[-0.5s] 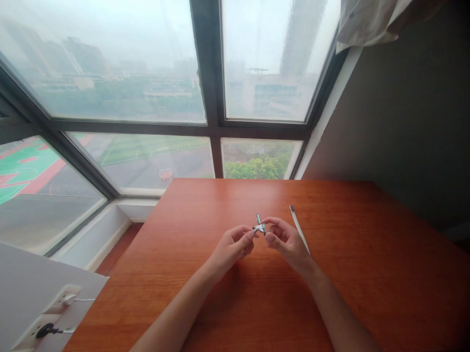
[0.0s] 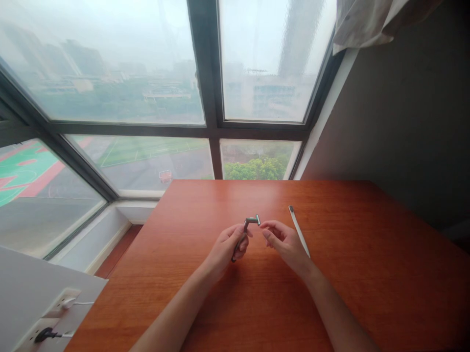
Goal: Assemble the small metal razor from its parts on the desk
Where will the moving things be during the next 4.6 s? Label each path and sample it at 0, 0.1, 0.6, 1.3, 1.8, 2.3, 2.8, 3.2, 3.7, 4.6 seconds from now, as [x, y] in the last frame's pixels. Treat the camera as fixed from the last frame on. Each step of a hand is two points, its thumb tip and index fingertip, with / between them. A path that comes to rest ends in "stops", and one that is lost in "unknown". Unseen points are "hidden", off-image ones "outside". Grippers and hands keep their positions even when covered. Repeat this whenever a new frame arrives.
metal razor with gray handle: [242, 236] [244, 235] hidden [268, 228] [291, 223] stops
left hand: [244, 226]/[251, 236] [243, 225]/[251, 234] [246, 227]/[251, 225] [253, 230]/[255, 224] [253, 231]/[255, 229] stops
right hand: [264, 231]/[261, 230] [263, 231]/[260, 231] [254, 237]/[252, 240] [265, 231]/[262, 230] [290, 225]/[290, 229] [290, 227]/[291, 231] [290, 226]/[293, 228] [290, 227]/[292, 222] [291, 228]/[293, 225] [262, 226]/[263, 226]

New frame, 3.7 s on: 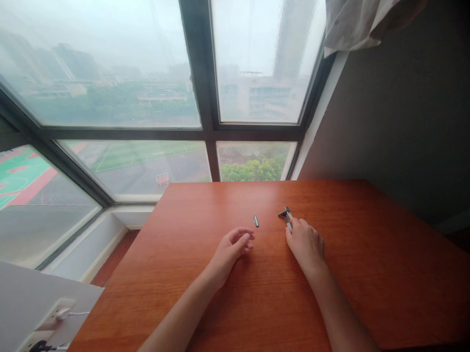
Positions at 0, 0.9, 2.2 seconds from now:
small razor blade cartridge: [256, 221] [256, 223] [309, 240]
right hand: [289, 229]/[291, 226] [260, 228]/[261, 228] [310, 248]/[304, 233]

